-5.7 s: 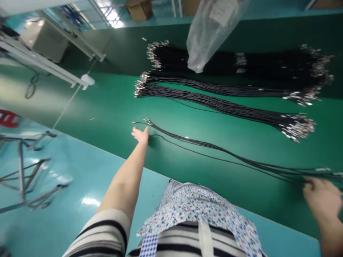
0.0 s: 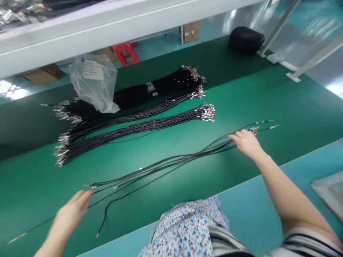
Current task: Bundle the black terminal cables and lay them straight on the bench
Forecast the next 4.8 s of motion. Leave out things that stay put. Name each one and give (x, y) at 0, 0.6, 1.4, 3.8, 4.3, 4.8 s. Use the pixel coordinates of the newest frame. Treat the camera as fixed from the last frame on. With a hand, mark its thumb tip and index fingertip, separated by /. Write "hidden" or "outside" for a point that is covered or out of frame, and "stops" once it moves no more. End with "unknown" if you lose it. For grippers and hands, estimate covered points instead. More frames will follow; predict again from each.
left hand: (89, 197)/(98, 192) (159, 177)/(158, 178) (137, 180)/(142, 177) unknown
right hand: (235, 140)/(229, 137) (226, 140)/(224, 140) (197, 161)/(195, 162) unknown

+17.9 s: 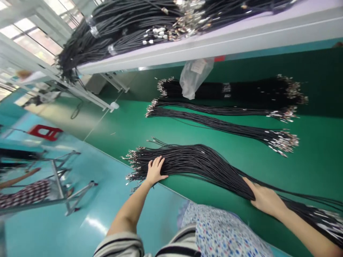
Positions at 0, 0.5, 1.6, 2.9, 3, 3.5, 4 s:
thick bundle of black terminal cables: (204, 161) (194, 151) (195, 173) (204, 163) (200, 164) (176, 169) (186, 167)
left hand: (167, 175)/(164, 158) (151, 145)/(153, 139) (158, 176)/(168, 159) (157, 172)/(159, 176) (155, 168)/(158, 172) (151, 158)/(152, 157) (147, 151)/(139, 153)
right hand: (256, 197)/(243, 177) (244, 200)/(235, 177) (263, 213)/(243, 194) (201, 151)/(202, 144) (184, 139)/(190, 134) (162, 165)/(164, 159) (166, 146)/(169, 140)

